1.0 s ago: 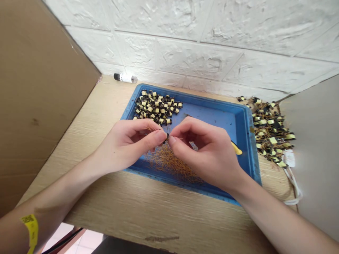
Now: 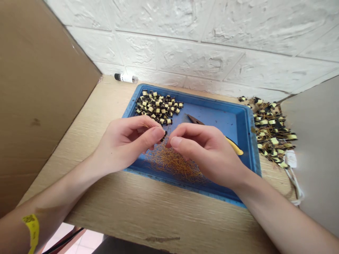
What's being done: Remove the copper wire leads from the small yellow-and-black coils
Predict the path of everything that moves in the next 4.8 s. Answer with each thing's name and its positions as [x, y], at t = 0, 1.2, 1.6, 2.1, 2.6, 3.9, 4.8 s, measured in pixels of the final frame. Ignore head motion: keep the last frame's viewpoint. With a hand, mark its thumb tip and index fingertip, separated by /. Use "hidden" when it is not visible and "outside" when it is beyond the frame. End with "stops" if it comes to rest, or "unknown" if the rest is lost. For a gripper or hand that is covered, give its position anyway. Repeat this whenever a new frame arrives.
small yellow-and-black coil with copper leads: [163, 135] [163, 134] [165, 137] [165, 138] [166, 139] [167, 142] [165, 138]
left hand: [162, 131]/[162, 140] [165, 132]/[162, 140] [165, 134]/[160, 143] [164, 134]/[161, 144] [165, 136]/[161, 146] [167, 139]/[166, 148] [166, 135]/[164, 144]
right hand: [167, 140]/[172, 152] [168, 138]/[172, 145] [165, 143]/[171, 147] [164, 148]/[171, 152] [163, 152]/[171, 149] [166, 147]/[174, 150] [159, 146]/[172, 144]

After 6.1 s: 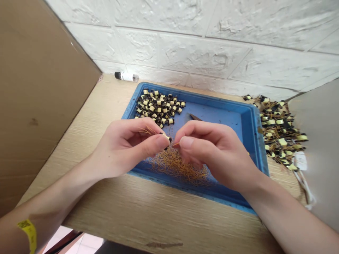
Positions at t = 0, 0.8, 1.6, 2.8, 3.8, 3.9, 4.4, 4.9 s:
small yellow-and-black coil with copper leads: [166, 140] [168, 142] [167, 138] [170, 143] [169, 145] [169, 144] [168, 144] [168, 147]
left hand: [169, 140]/[166, 146] [169, 143]/[166, 149] [167, 136]/[160, 144] [170, 144]/[168, 151] [174, 151]/[172, 150] [176, 151]/[172, 150] [182, 153]/[171, 151] [178, 156]/[173, 154]
right hand: [169, 146]/[177, 150] [173, 143]/[178, 155] [173, 145]/[180, 145] [170, 144]/[179, 147] [166, 150]/[178, 148] [166, 150]/[178, 148] [166, 158]/[177, 146] [165, 165]/[178, 150]

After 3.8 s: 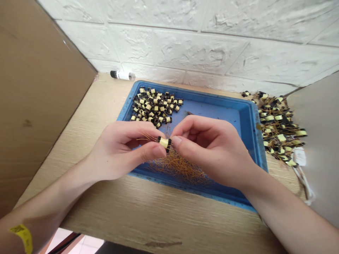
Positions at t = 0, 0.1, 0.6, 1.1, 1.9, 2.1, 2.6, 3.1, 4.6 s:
small yellow-and-black coil with copper leads: [165, 143] [165, 143] [163, 143] [164, 146] [165, 149] [163, 150] [161, 151] [163, 151] [160, 143]
left hand: [171, 149]/[168, 149] [173, 149]/[168, 149] [178, 151]/[167, 150] [174, 155]/[169, 153] [178, 162]/[170, 158] [177, 157]/[169, 155] [173, 157]/[168, 157] [179, 157]/[166, 158] [173, 145]/[163, 149]
right hand: [162, 149]/[174, 147] [162, 149]/[174, 147] [162, 157]/[172, 144] [161, 164]/[174, 149] [162, 159]/[174, 154] [161, 158]/[174, 153] [155, 159]/[176, 158] [157, 159]/[178, 158] [166, 157]/[175, 163]

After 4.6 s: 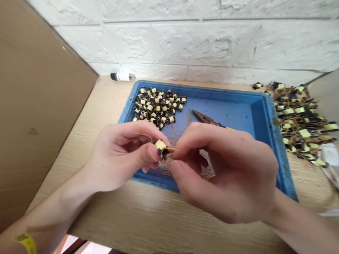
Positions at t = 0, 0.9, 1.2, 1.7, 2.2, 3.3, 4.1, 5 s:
small yellow-and-black coil with copper leads: [162, 148] [167, 144] [168, 142] [169, 144] [163, 144] [160, 146] [168, 148] [167, 144]
left hand: [176, 152]/[167, 154] [172, 140]/[166, 152] [177, 142]/[164, 150] [173, 141]/[167, 154] [167, 137]/[160, 154] [165, 139]/[160, 157] [169, 144]/[166, 156] [169, 141]/[163, 155]
right hand: [170, 163]/[180, 171] [167, 155]/[181, 156] [170, 151]/[176, 159] [167, 161]/[181, 160] [170, 161]/[175, 164] [167, 160]/[173, 158] [165, 165]/[175, 164] [166, 150]/[173, 157]

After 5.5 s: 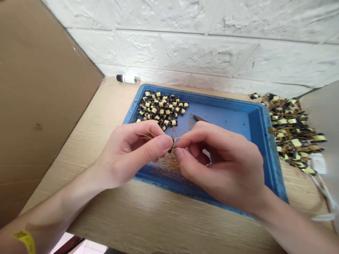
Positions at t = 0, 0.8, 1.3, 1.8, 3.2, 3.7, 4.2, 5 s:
right hand: [174, 148]/[178, 157] [176, 149]/[177, 156] [177, 149]/[181, 158] [178, 149]/[184, 160] [172, 160]/[189, 163] [168, 158]/[188, 163] [164, 165]/[179, 160] [168, 159]/[179, 160]

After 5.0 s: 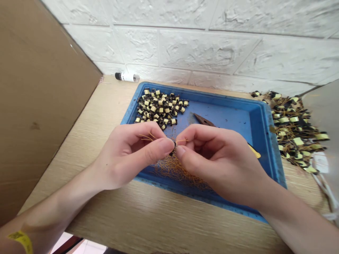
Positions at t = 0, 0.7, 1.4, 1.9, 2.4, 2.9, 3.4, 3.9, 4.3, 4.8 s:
right hand: [167, 159]/[179, 159] [170, 159]/[180, 156] [171, 153]/[175, 160] [172, 152]/[174, 158] [171, 151]/[173, 156] [182, 146]/[175, 154] [183, 146]/[176, 153] [184, 154]/[177, 155] [183, 155]/[180, 162] [186, 146]/[176, 154]

